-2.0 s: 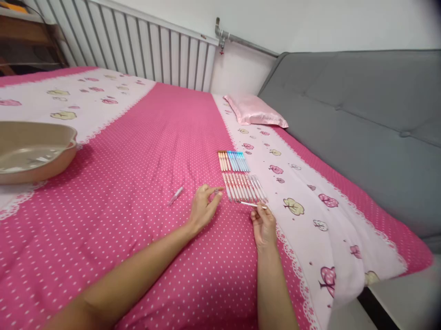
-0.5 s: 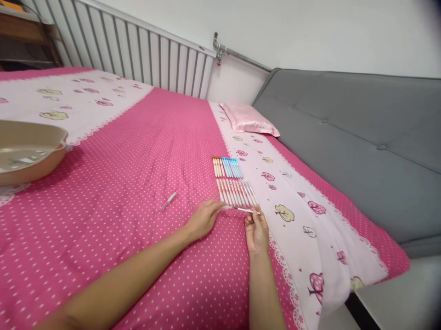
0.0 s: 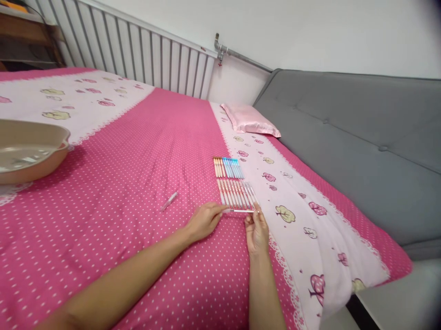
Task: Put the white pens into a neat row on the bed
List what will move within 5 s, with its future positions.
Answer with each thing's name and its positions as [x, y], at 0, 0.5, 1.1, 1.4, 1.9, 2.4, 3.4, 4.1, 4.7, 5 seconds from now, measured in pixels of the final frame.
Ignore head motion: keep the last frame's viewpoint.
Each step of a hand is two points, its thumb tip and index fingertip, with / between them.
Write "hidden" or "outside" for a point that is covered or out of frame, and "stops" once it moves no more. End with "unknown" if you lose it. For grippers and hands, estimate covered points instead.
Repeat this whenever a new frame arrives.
white pen: [243, 211] [236, 213] [230, 217] [212, 193] [171, 188] [215, 205] [230, 224] [235, 219] stops
white pen barrel: [170, 200] [170, 200] [170, 200] [170, 200] [171, 198] [218, 218] [248, 215] hidden hidden hidden
left hand: [223, 214]/[230, 208] [224, 218]/[231, 214] [227, 223]/[230, 222] [209, 200]/[210, 208] [175, 204]/[164, 203] [228, 219]/[217, 227] [228, 232]/[229, 237] [230, 230]/[228, 233] stops
right hand: [255, 210]/[256, 203] [251, 211]/[249, 202] [238, 214]/[240, 201] [243, 213]/[249, 200] [242, 213]/[247, 202] [237, 215]/[235, 206] [249, 214]/[249, 212] [241, 216]/[242, 212] [238, 218]/[239, 212] [237, 218]/[238, 212]

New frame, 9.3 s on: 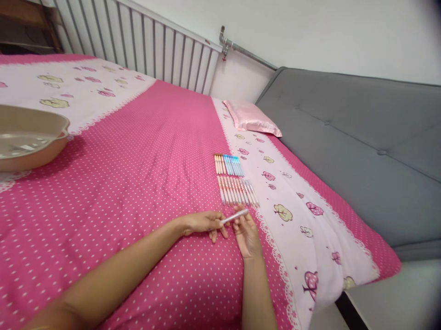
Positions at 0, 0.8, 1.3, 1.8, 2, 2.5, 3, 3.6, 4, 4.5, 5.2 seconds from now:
right hand: [241, 216]/[242, 206] [242, 214]/[242, 207] [241, 215]/[242, 207] [239, 218]/[243, 205] [239, 217]/[243, 206] [239, 217]/[243, 206] [238, 218]/[242, 205] [237, 218]/[240, 206] [237, 218]/[239, 210] [237, 218]/[239, 215] [240, 218]/[244, 215]

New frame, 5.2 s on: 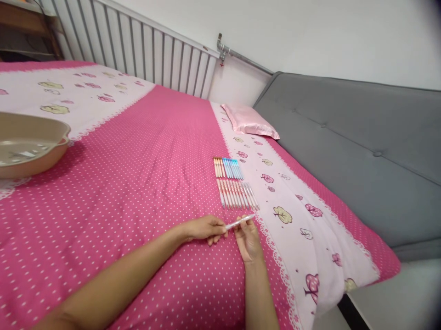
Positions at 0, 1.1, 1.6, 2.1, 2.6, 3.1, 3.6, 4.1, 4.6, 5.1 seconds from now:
white pen: [240, 222] [223, 210] [227, 207] [261, 195] [258, 197] [259, 197] [258, 194] stops
left hand: [231, 231]/[226, 240] [228, 209]/[228, 211] [230, 215]/[229, 204] [220, 215]/[219, 210] [219, 216]/[219, 212] [220, 216]/[220, 213] [221, 213]/[219, 209] [217, 212]/[216, 210] [216, 210]/[215, 214] [216, 209]/[215, 213]
right hand: [241, 221]/[244, 218] [227, 223]/[226, 215] [230, 219]/[228, 220] [266, 210]/[265, 212] [266, 208]/[265, 210] [266, 207]/[265, 209] [282, 211]/[283, 206] [307, 211]/[313, 208] [323, 211]/[333, 211] [329, 224]/[345, 230]

